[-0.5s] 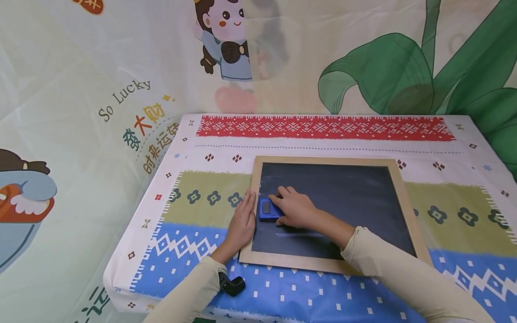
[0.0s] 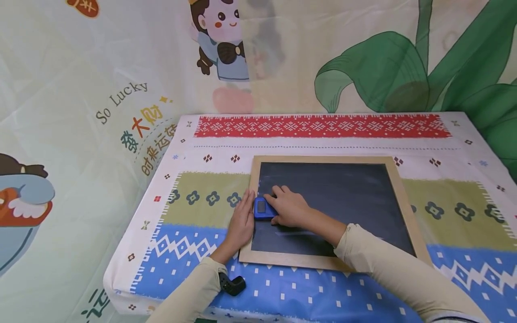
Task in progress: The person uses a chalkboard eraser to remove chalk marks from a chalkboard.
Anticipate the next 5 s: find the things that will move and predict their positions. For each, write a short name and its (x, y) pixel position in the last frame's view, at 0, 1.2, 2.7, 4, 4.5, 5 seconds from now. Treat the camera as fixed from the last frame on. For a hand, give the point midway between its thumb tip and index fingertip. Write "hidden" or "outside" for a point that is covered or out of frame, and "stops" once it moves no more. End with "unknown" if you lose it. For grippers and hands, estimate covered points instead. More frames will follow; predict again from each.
blue chalkboard eraser: (268, 207) (325, 206) (373, 210) (355, 230) (325, 228) (298, 229)
right hand: (264, 209) (323, 207) (374, 215) (351, 232) (321, 229) (294, 230)

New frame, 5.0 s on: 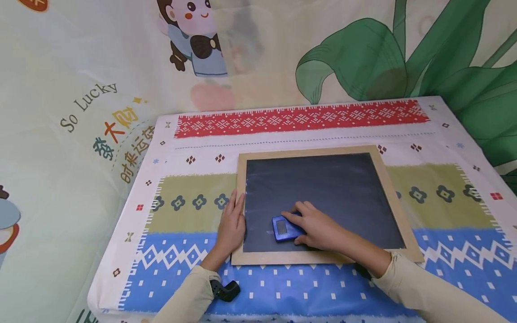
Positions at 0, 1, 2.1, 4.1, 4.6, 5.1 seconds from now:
blue chalkboard eraser: (288, 227) (257, 232) (297, 232) (416, 181) (419, 183) hidden
right hand: (285, 229) (255, 232) (294, 234) (418, 169) (426, 177) unknown

